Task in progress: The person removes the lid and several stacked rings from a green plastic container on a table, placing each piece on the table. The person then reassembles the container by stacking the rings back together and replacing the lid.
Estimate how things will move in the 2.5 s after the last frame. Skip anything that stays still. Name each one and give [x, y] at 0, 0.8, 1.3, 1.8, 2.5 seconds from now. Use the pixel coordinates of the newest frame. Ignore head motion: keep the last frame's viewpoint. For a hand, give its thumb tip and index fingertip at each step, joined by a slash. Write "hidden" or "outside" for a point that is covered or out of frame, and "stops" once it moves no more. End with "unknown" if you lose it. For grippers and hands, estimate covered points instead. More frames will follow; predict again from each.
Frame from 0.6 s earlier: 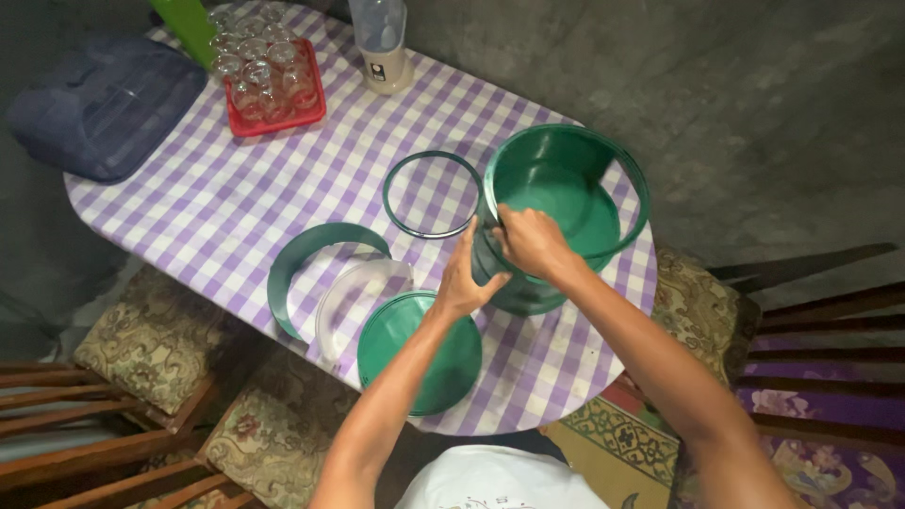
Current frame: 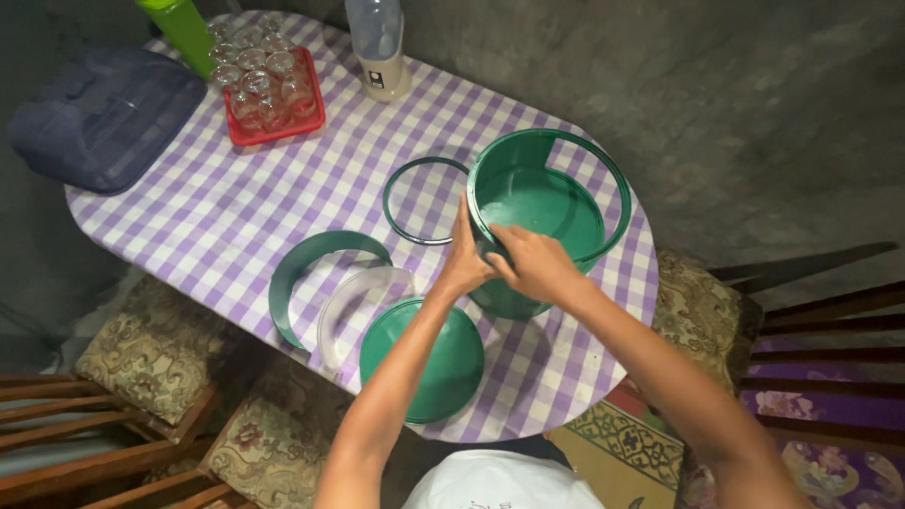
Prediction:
left hand: [515, 265]/[459, 191] [516, 249]/[459, 195] [529, 267]/[461, 197] [530, 273]/[476, 206] [519, 282]/[461, 196]
right hand: [493, 257]/[491, 228] [483, 244]/[500, 230] [487, 242]/[500, 225] [467, 208]/[487, 203] [520, 263]/[512, 241]

